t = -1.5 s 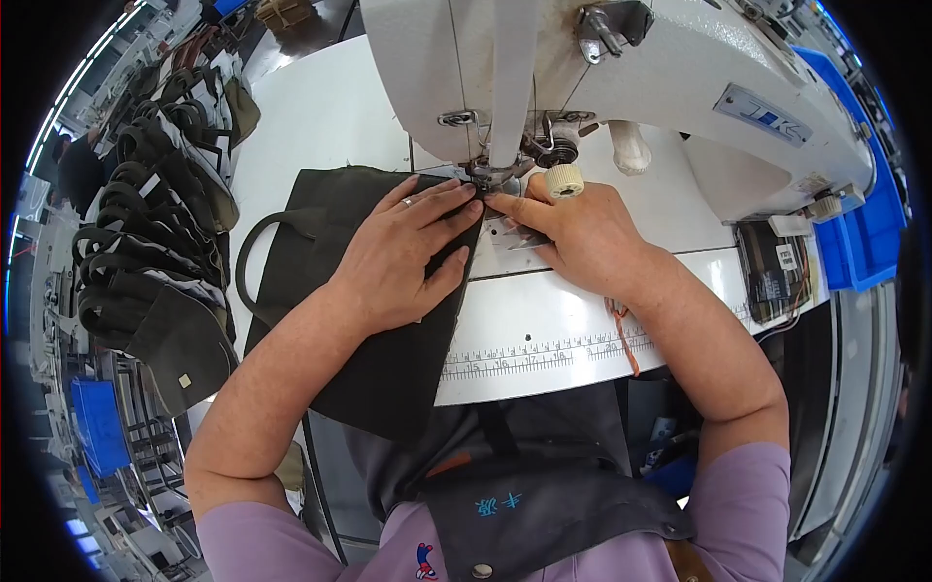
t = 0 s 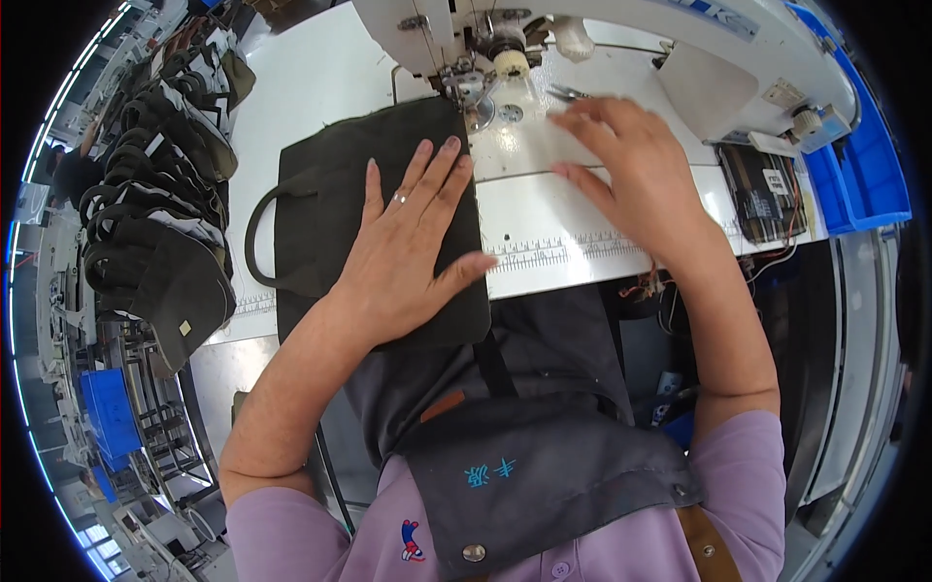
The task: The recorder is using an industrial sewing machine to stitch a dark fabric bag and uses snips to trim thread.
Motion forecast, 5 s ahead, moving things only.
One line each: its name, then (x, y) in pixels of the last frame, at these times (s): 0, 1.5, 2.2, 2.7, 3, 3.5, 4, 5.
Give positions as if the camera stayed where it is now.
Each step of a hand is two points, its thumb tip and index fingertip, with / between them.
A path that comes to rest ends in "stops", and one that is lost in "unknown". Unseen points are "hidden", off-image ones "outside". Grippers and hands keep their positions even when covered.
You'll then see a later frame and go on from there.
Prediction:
dark olive fabric bag with handles: (379, 226) (387, 229) (379, 217) (372, 166) (368, 136) (365, 106) (362, 99) (360, 99)
left hand: (477, 244)/(459, 156) (454, 331)/(464, 316) (474, 248)/(475, 192) (456, 169)/(461, 130) (446, 124)/(444, 108) (432, 113)/(435, 97) (438, 159)/(460, 141) (437, 138)/(456, 116)
right hand: (566, 162)/(563, 120) (511, 318)/(500, 299) (517, 326)/(514, 313) (508, 240)/(517, 231) (495, 187)/(507, 180) (484, 158)/(480, 147) (498, 156)/(482, 142) (496, 151)/(484, 126)

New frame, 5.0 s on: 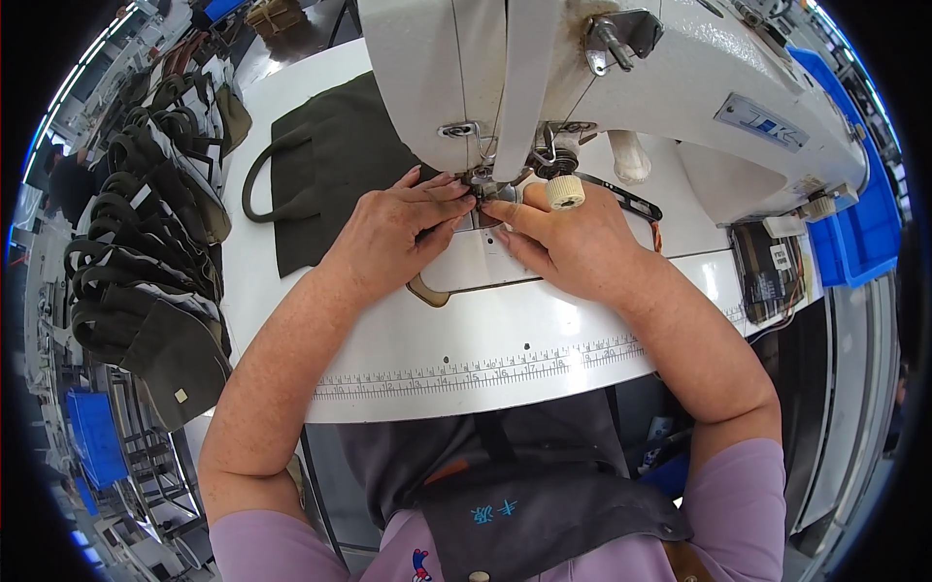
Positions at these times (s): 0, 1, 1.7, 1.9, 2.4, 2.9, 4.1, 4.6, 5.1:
dark olive fabric bag with handles: (367, 172) (344, 209) (376, 297) (378, 297) (379, 291) (378, 275) (371, 217) (360, 180) (357, 244)
left hand: (448, 220)/(469, 198) (442, 228)/(468, 203) (473, 247)/(473, 200) (471, 243)/(471, 197) (469, 345)/(478, 303) (459, 310)/(473, 281) (424, 239)/(467, 212) (420, 187)/(452, 175) (410, 286)/(452, 261)
right hand: (509, 238)/(497, 209) (509, 230)/(499, 211) (509, 228)/(497, 208) (513, 229)/(505, 214) (517, 252)/(503, 240) (517, 269)/(499, 257) (510, 245)/(503, 236) (512, 235)/(500, 212) (516, 231)/(504, 214)

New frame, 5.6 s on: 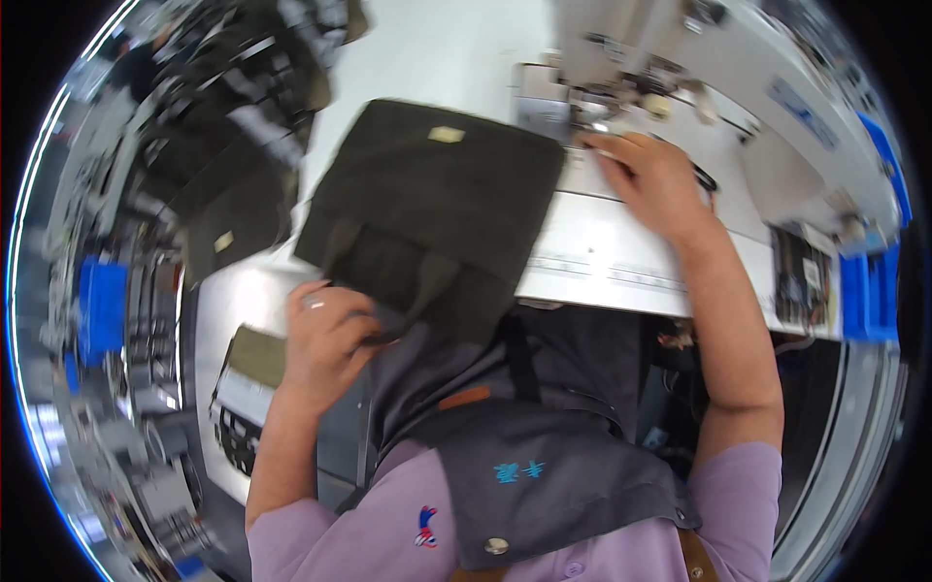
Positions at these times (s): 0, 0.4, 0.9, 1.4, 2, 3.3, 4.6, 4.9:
dark olive fabric bag with handles: (430, 215) (252, 295) (254, 355) (271, 369) stops
dark olive fabric bag with handles: (226, 204) (226, 204) (226, 204) (226, 204) (228, 182) (232, 204) (232, 210) (203, 281)
left hand: (390, 349)/(372, 327) (125, 373)/(145, 348) (196, 386)/(211, 381) (252, 427)/(245, 416) (195, 154)/(157, 146) (194, 184)/(183, 155) (191, 195)/(194, 184) (144, 282)/(138, 261)
right hand: (606, 158)/(590, 141) (634, 148)/(617, 130) (646, 146)/(631, 128) (653, 146)/(636, 128) (639, 161)/(625, 146) (281, 155)/(255, 146) (198, 141)/(199, 156) (220, 130)/(228, 148)

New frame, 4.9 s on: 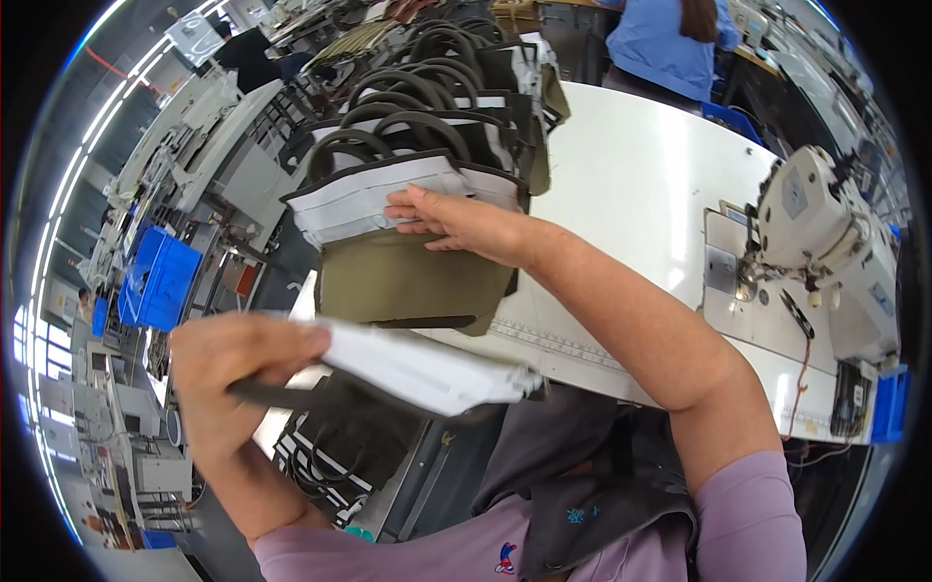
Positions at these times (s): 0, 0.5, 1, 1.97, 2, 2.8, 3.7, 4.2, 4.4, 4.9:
dark olive fabric bag with handles: (408, 375) (549, 304) (563, 309) (571, 319) (572, 319) (579, 312) (586, 290) (589, 282) stops
black thread snips with orange cord: (797, 313) (797, 313) (797, 313) (759, 316) (761, 319) (748, 328) (750, 323) (751, 320) (792, 301) (807, 274)
left hand: (310, 355)/(313, 331) (580, 255)/(580, 229) (687, 278)/(688, 258) (703, 299)/(695, 295) (704, 298)/(695, 294) (704, 327)/(713, 288) (710, 302)/(716, 268) (710, 298)/(714, 262) (712, 301)/(717, 264) (708, 306)/(714, 268)
right hand: (409, 185)/(391, 202) (707, 263)/(627, 284) (773, 323)/(770, 304) (739, 323)/(741, 300) (736, 329)/(737, 298) (726, 330)/(725, 296) (729, 324)/(731, 287) (729, 321)/(731, 282) (765, 280)/(757, 278) (788, 257)/(772, 264)

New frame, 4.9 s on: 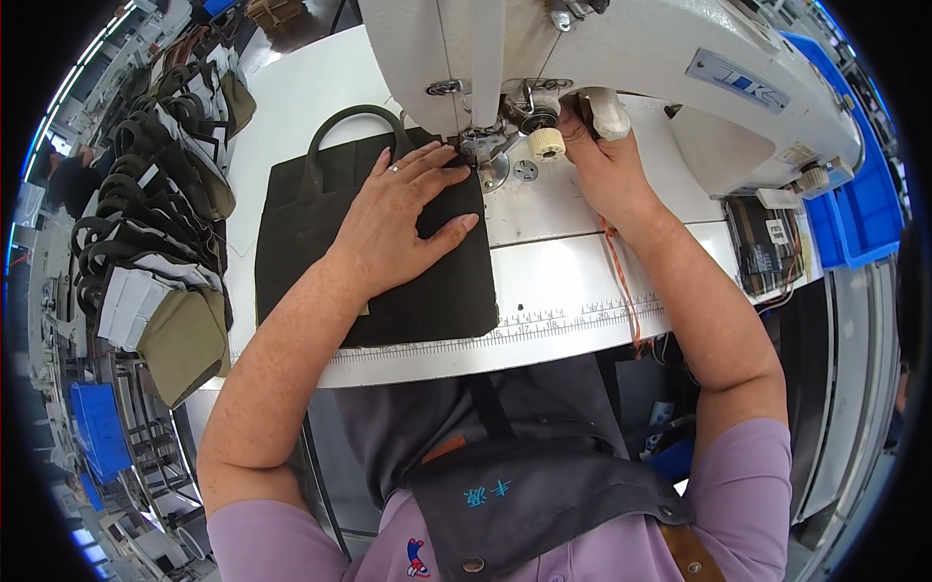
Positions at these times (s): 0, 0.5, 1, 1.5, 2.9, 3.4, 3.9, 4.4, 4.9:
dark olive fabric bag with handles: (376, 240) (379, 235) (382, 230) (387, 234) (391, 235) (391, 234) (373, 228) (369, 198) (379, 201)
black thread snips with orange cord: (585, 113) (576, 162) (541, 175) (515, 187) hidden (527, 183) (528, 236) (531, 215) (544, 257)
left hand: (465, 220)/(460, 170) (468, 209)/(454, 161) (456, 209)/(440, 175) (470, 219)/(447, 220) (463, 228)/(470, 197) (461, 237)/(475, 203) (460, 247)/(470, 209) (459, 209)/(466, 172) (450, 268)/(453, 261)
right hand: (547, 106)/(537, 125) (525, 148)/(530, 158) (520, 184)/(529, 153) (515, 194)/(514, 183) (519, 197)/(519, 195) (521, 200)/(514, 174) (521, 233)/(498, 208) (523, 221)/(498, 181) (526, 256)/(504, 240)

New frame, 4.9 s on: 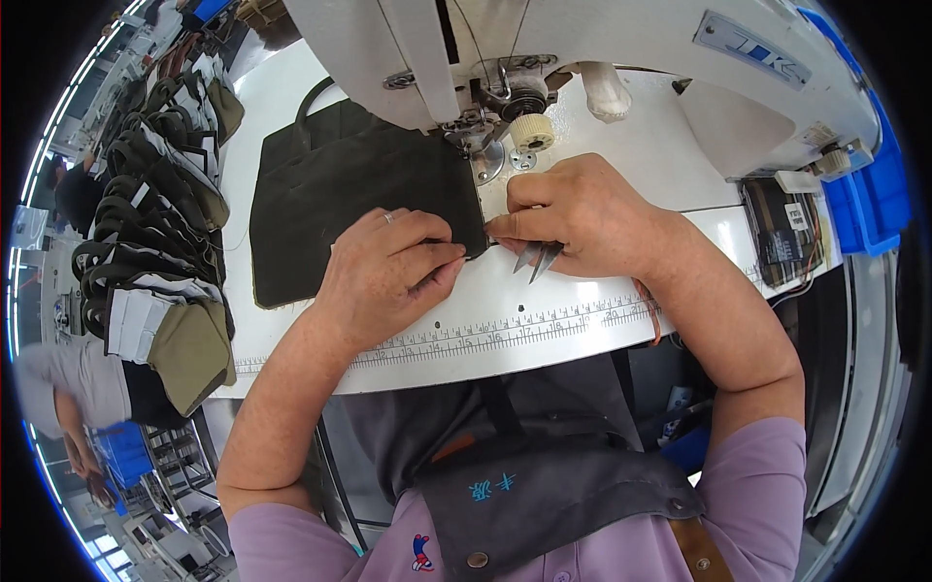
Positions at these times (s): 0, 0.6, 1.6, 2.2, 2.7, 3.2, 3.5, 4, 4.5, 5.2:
black thread snips with orange cord: (546, 250) (530, 278) (535, 262) (533, 262) (527, 253) (528, 247) (530, 246) (524, 243) (526, 236) (529, 254)
left hand: (447, 265)/(449, 259) (455, 262)/(459, 254) (445, 244)/(444, 238) (443, 261)/(453, 245) (443, 251)/(456, 239) (443, 251)/(459, 234) (446, 253)/(459, 237) (436, 240)/(446, 244) (434, 238)/(441, 229) (451, 256)/(463, 243)
right hand: (527, 249)/(502, 234) (518, 249)/(499, 238) (506, 246)/(488, 233) (516, 245)/(499, 233) (503, 234)/(482, 223) (502, 228)/(489, 222) (500, 234)/(497, 221) (496, 223)/(473, 211) (496, 219)/(485, 215) (509, 227)/(500, 219)

